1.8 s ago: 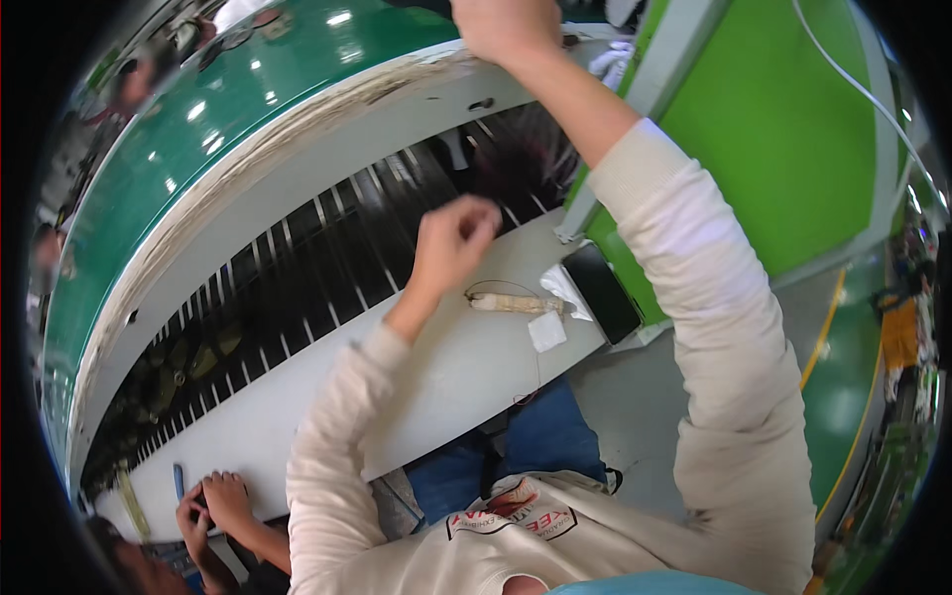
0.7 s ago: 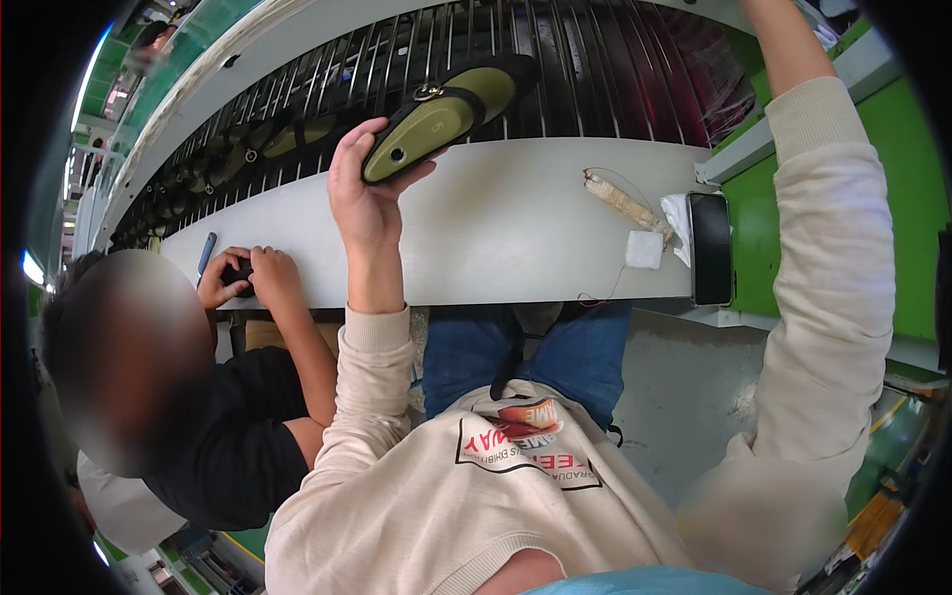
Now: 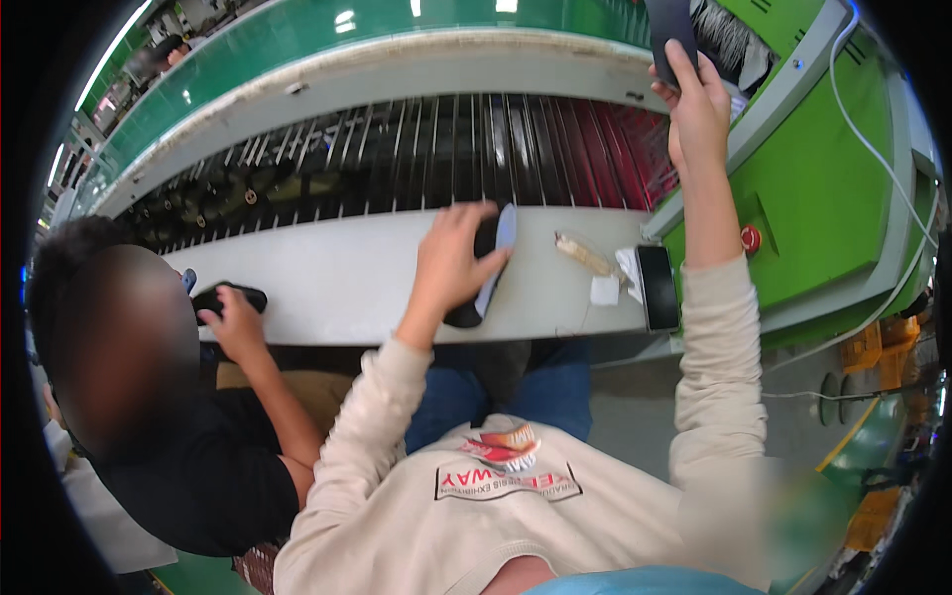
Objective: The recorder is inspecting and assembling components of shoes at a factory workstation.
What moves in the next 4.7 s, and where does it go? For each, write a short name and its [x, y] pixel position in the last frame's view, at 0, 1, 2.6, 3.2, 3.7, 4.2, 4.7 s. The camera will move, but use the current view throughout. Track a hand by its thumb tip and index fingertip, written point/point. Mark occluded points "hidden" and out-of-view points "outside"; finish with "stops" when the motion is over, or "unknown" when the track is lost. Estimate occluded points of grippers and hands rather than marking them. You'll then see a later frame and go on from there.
black buckled shoe on a green last: [488, 265] [485, 252] [495, 277] [509, 290] [514, 293] [513, 278] [509, 253]
black rubber outsole: [672, 33] [568, 284] [508, 310] [518, 315] [521, 321] [515, 297] [517, 262]
left hand: [504, 249]/[490, 209] [485, 213]/[471, 187] [489, 260]/[505, 219] [502, 278]/[514, 243] [503, 276]/[515, 245] [473, 236]/[501, 212] [454, 185]/[502, 187]
right hand: [670, 48]/[666, 44] [567, 310]/[573, 297] [527, 342]/[523, 340] [531, 290]/[530, 291] [519, 272]/[527, 288] [505, 246]/[519, 245] [497, 216]/[512, 199]

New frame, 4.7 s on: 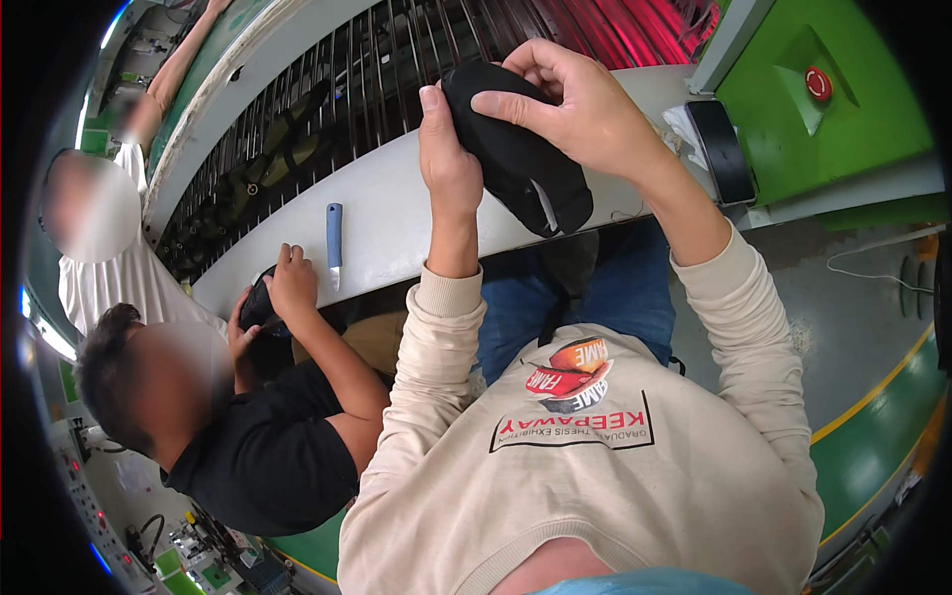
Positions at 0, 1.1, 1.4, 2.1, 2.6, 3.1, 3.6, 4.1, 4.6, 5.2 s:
black buckled shoe on a green last: [513, 149] [509, 179] [495, 202] [476, 221] [491, 226] [502, 227] [436, 247] [490, 209] [440, 180] [470, 202]
black rubber outsole: [528, 156] [525, 197] [500, 223] [482, 248] [499, 248] [511, 246] [448, 261] [498, 223] [524, 224] [571, 244]
left hand: [416, 93]/[481, 74] [461, 170]/[475, 118] [442, 223]/[471, 154] [427, 237]/[454, 187] [454, 223]/[460, 191] [470, 218]/[469, 193] [376, 221]/[402, 196] [410, 248]/[410, 223] [472, 157]/[398, 114] [525, 185]/[433, 136]
right hand: [482, 109]/[500, 84] [507, 176]/[522, 146] [508, 214]/[524, 186] [489, 235]/[512, 213] [503, 235]/[527, 222] [509, 227]/[535, 222] [455, 235]/[492, 222] [519, 156]/[531, 120] [478, 258]/[501, 172] [520, 249]/[553, 233]

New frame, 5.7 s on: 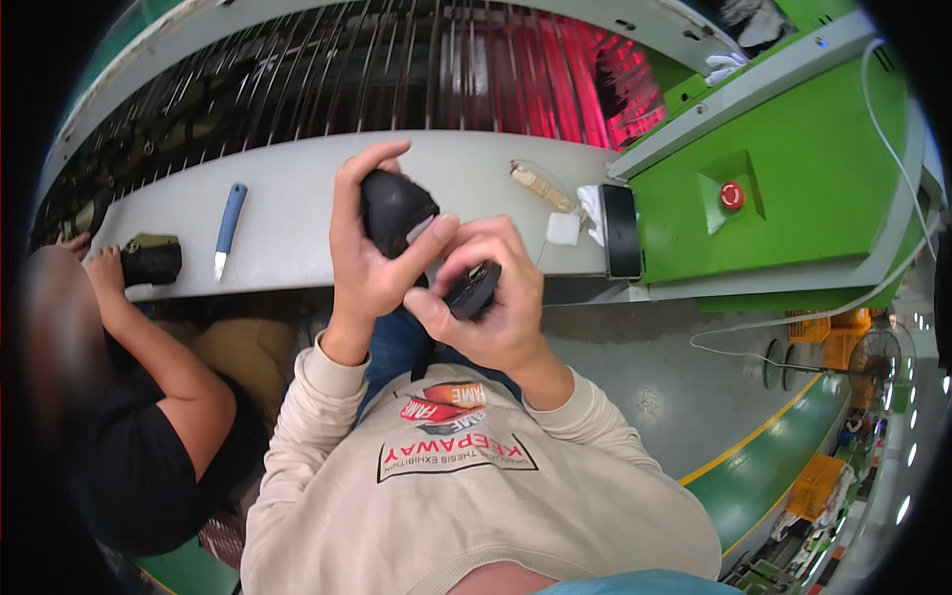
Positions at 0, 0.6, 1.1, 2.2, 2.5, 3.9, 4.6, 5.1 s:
black buckled shoe on a green last: [397, 216] [421, 306] [413, 308] [369, 270] [367, 248] [390, 241] stops
black rubber outsole: [473, 290] [433, 323] [435, 319] [400, 309] [372, 265] [394, 267] stops
left hand: [449, 223]/[401, 148] [399, 231]/[432, 206] [335, 217]/[443, 206] [349, 286]/[337, 194] [328, 269]/[308, 223] [325, 271]/[325, 250] [322, 262]/[324, 245] [343, 251]/[337, 239]
right hand: [415, 296]/[458, 272] [449, 296]/[461, 289] [452, 294]/[465, 286] [387, 287]/[410, 270] [356, 260]/[367, 239] [457, 243]/[457, 220] [446, 234]/[447, 222] [428, 234]/[435, 224]

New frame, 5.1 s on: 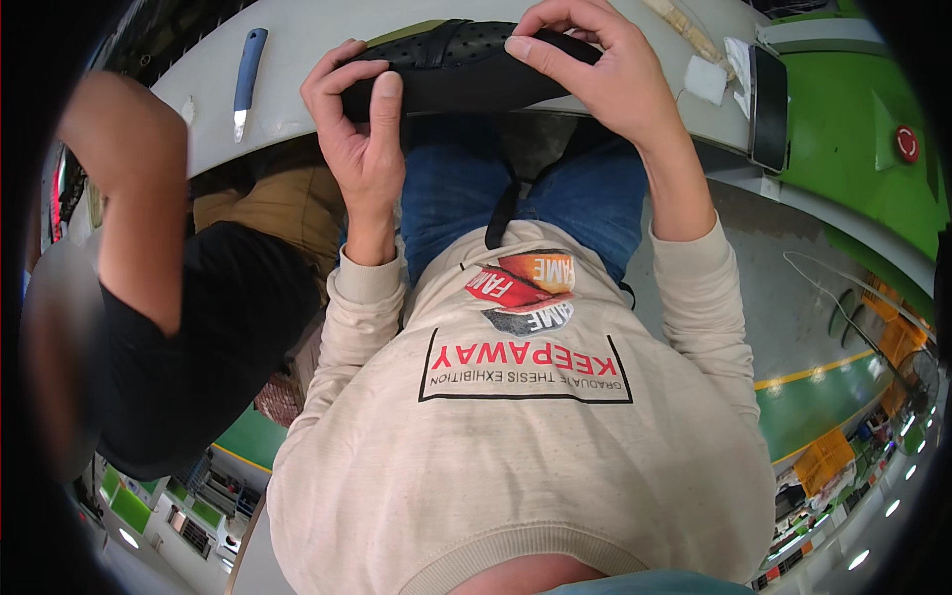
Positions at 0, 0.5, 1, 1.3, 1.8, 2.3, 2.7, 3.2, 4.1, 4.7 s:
black buckled shoe on a green last: [458, 57] [449, 50] [462, 48] [463, 46] [474, 23] [514, 29] [499, 40] [516, 34] [533, 42] [536, 44]
black rubber outsole: [464, 89] [456, 80] [472, 78] [474, 77] [481, 28] [519, 61] [510, 70] [525, 60] [532, 73] [540, 73]
left hand: [389, 76]/[379, 61] [429, 57]/[398, 39] [434, 58]/[405, 41] [431, 48]/[404, 35] [509, 73]/[397, 24] [489, 81]/[460, 41] [485, 71]/[466, 39] [482, 68]/[464, 44] [454, 80]/[444, 56] [484, 110]/[456, 62]
right hand: [518, 49]/[528, 38] [486, 70]/[496, 44] [487, 61]/[513, 30] [489, 57]/[519, 23] [499, 46]/[536, 10] [539, 50]/outside [536, 50]/[571, 25] [573, 32]/[596, 12] [614, 49]/[621, 8] [607, 61]/outside

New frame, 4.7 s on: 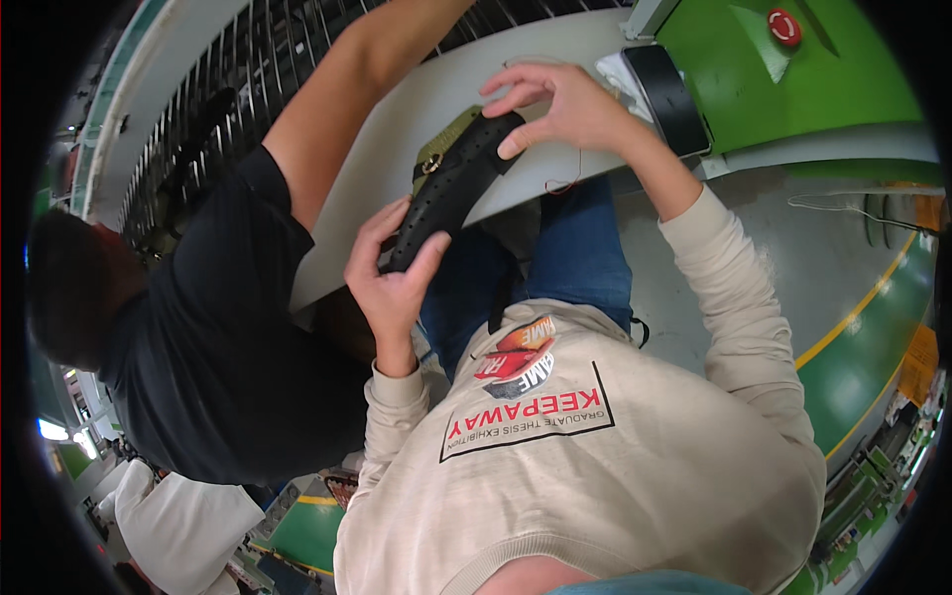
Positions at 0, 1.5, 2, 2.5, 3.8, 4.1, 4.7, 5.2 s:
black buckled shoe on a green last: [449, 171] [482, 216] [465, 148] [466, 145] [241, 200] [233, 208] hidden hidden
black rubber outsole: [463, 192] [497, 272] [480, 150] [482, 141] [219, 226] [212, 233] hidden [105, 81]
left hand: [438, 238]/[402, 212] [496, 209]/[446, 168] [519, 190]/[425, 116] [519, 187]/[437, 115] [240, 276]/[315, 138] [230, 277]/[296, 144] unknown
right hand: [507, 154]/[484, 94] [493, 195]/[470, 149] [463, 60]/[443, 27] [455, 6]/[440, 10] [462, 116]/[464, 112] [461, 121]/[465, 117] stops

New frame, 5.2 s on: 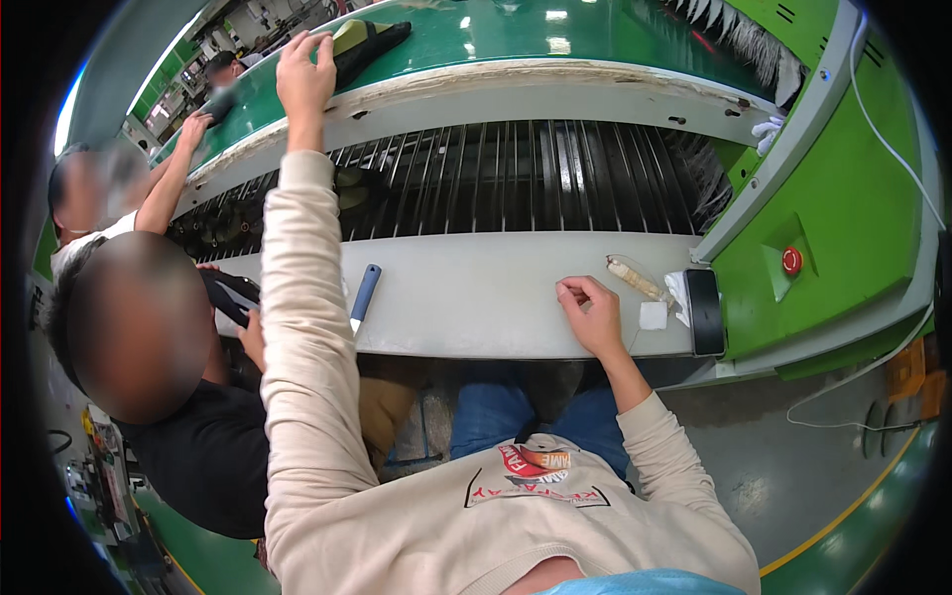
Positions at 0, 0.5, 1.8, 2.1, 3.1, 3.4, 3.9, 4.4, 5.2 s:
left hand: [338, 39]/[336, 33] [578, 318]/[577, 285] [575, 324]/[570, 285] [551, 337]/[550, 300] [469, 316]/[473, 307] [462, 310]/[466, 301] [478, 302]/[475, 299] stops
right hand: [567, 289]/[567, 286] [563, 306]/[565, 298] [563, 316]/[564, 302] [561, 320]/[561, 309] [786, 41]/[791, 46] [721, 20]/[722, 19] [622, 100]/[616, 101] [638, 390]/[610, 381] [633, 321]/[612, 325]

